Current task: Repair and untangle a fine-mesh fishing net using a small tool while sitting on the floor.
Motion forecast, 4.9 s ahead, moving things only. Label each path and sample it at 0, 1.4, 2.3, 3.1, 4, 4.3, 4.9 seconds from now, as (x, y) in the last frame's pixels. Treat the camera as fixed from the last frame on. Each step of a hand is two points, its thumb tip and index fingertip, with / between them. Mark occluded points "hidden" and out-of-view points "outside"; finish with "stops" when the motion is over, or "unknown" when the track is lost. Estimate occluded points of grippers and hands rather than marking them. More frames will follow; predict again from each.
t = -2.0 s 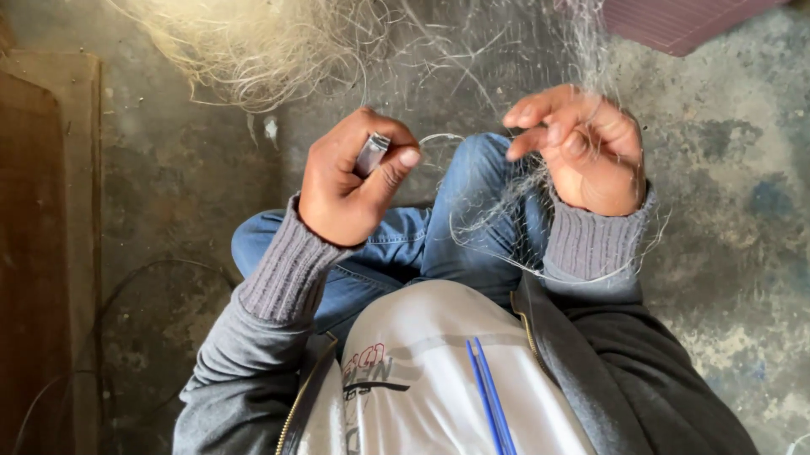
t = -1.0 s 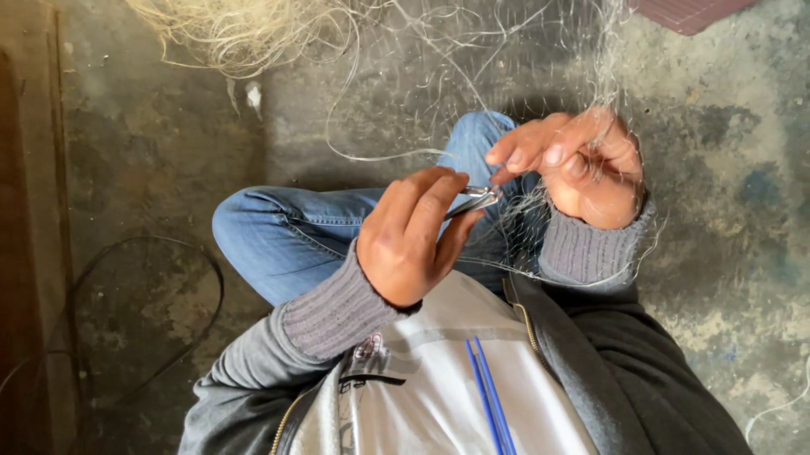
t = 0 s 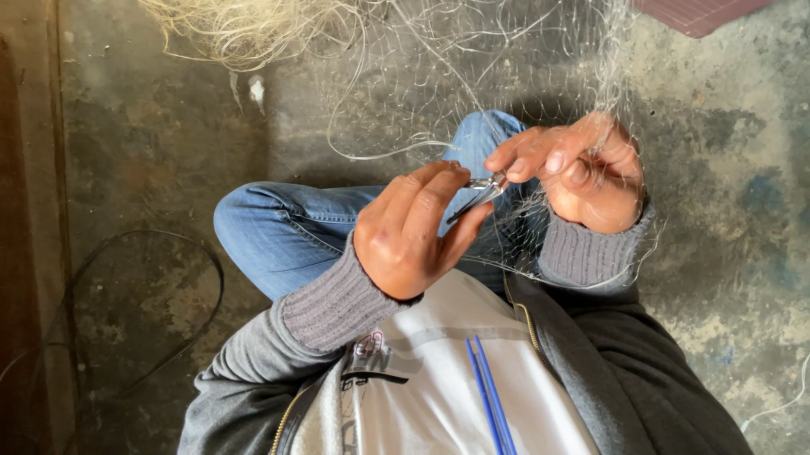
left hand: (488, 206)/(463, 173) (473, 209)/(458, 183) (481, 208)/(463, 178) (468, 202)/(458, 181) (470, 204)/(456, 181) stops

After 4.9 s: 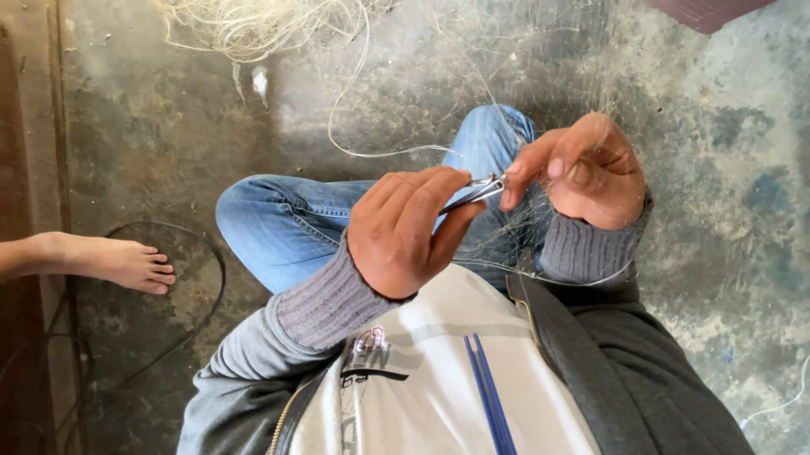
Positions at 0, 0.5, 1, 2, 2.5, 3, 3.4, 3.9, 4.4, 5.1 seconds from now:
metal nail clipper: (475, 192) (470, 186) (396, 178) (430, 189) (433, 185) (419, 170) (431, 164) (432, 157) (423, 178) (442, 173)
fine-mesh clear fishing net: (587, 121) (583, 119) (605, 117) stops
left hand: (479, 204)/(465, 177) (467, 197)/(462, 176) (401, 190)/(394, 171) (432, 197)/(419, 169) (436, 190)/(423, 163) (422, 183)/(406, 150) (434, 174)/(417, 145) (430, 169)/(419, 150) (422, 192)/(409, 163) (442, 185)/(428, 160)
right hand: (572, 173)/(557, 173) (569, 170)/(554, 169) (600, 166)/(582, 162) (596, 173)/(580, 169) stops

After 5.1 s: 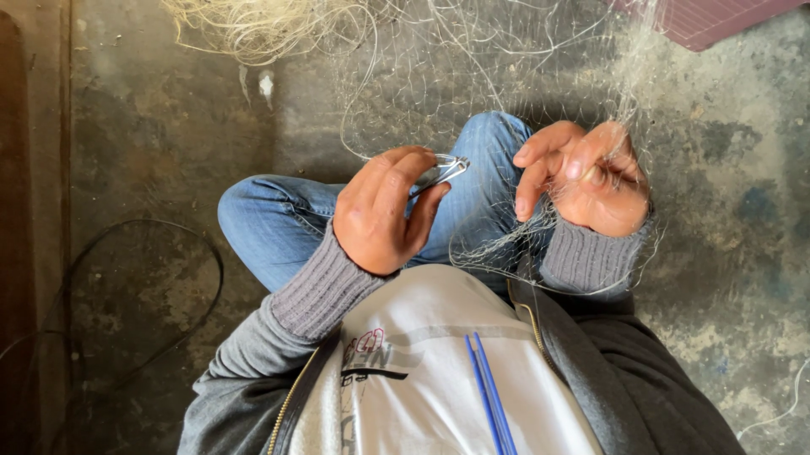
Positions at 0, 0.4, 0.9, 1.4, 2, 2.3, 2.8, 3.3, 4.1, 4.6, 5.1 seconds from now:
metal nail clipper: (447, 172) (448, 180) (442, 171) (422, 185) (433, 186) (454, 200) (458, 192) (467, 189) (443, 173) (452, 177) (450, 172)
left hand: (447, 183)/(434, 159) (449, 192)/(437, 163) (434, 178)/(430, 163) (418, 193)/(414, 182) (431, 199)/(432, 170) (457, 213)/(449, 188) (469, 204)/(460, 181) (474, 201)/(470, 181) (452, 181)/(439, 161) (462, 183)/(450, 163) (461, 179)/(451, 159)

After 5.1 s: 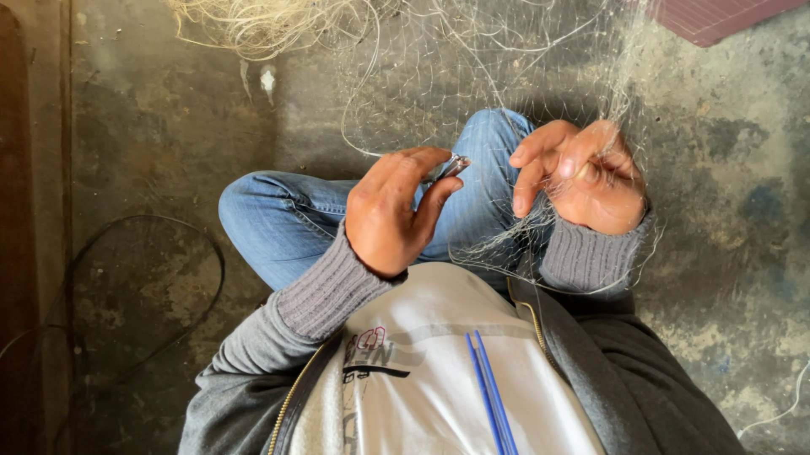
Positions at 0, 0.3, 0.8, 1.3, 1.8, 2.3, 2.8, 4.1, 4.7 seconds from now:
metal nail clipper: (451, 169) (447, 171) (420, 160) (453, 184) (458, 177) (420, 181) (468, 192) (426, 185) (408, 156)
left hand: (462, 176)/(451, 156) (461, 177)/(453, 162) (425, 166)/(420, 157) (465, 192)/(450, 177) (470, 184)/(457, 171) (428, 184)/(422, 179) (479, 195)/(467, 176) (435, 190)/(429, 179) (416, 167)/(409, 148)

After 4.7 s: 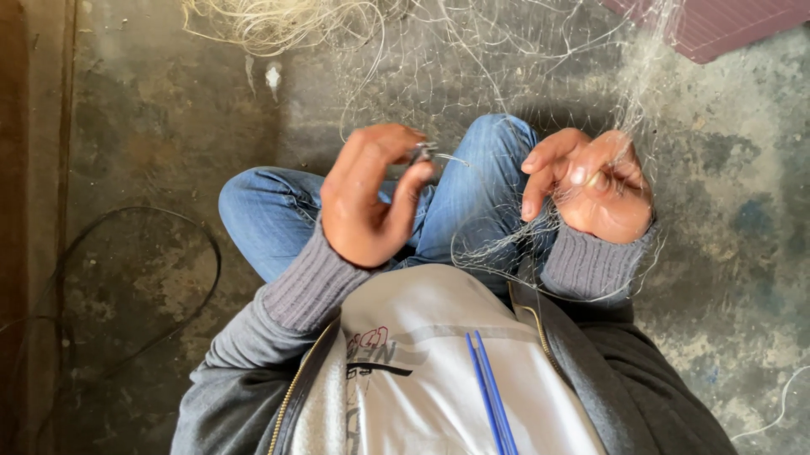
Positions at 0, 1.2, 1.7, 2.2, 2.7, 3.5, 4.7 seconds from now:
metal nail clipper: (419, 154) (429, 155) (441, 155) (448, 152) (421, 153) (459, 155) (446, 172)
left hand: (427, 165)/(420, 146) (435, 163)/(433, 124) (446, 160)/(440, 127) (454, 158)/(452, 139) (427, 164)/(419, 142) (465, 169)/(458, 138) (452, 180)/(442, 153)

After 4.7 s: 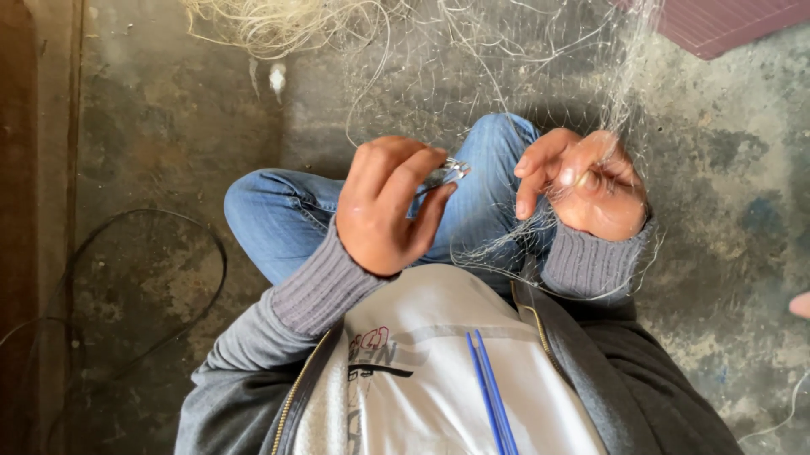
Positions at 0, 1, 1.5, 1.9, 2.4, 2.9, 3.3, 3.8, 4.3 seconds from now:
metal nail clipper: (447, 173) (447, 158) (362, 161) (306, 145) hidden hidden hidden hidden (366, 150)
fine-mesh clear fishing net: (599, 134) (606, 136) (600, 123) (623, 114) (628, 138) (680, 109) (674, 57) (715, 46) (691, 59)
blue plastic netting needle: (491, 397) (491, 397) (491, 397) (491, 397) (491, 397) (540, 68) (483, 81) (448, 107) (529, 153)
left hand: (452, 181)/(442, 154) (446, 161)/(442, 147) (360, 174)/(352, 162) (306, 157)/(296, 146) (364, 251)/(348, 198) (516, 121)/(516, 113) (484, 108)/(492, 96) (478, 130)/(472, 107) (520, 159)/(523, 153)
right hand: (588, 180)/(571, 181) (595, 181)/(578, 182) (590, 162)/(572, 159) (622, 179)/(588, 159) (757, 166)/(567, 183) (776, 137)/(611, 168) (758, 72)/(623, 98) (802, 60)/(663, 104) (780, 61)/(649, 101)

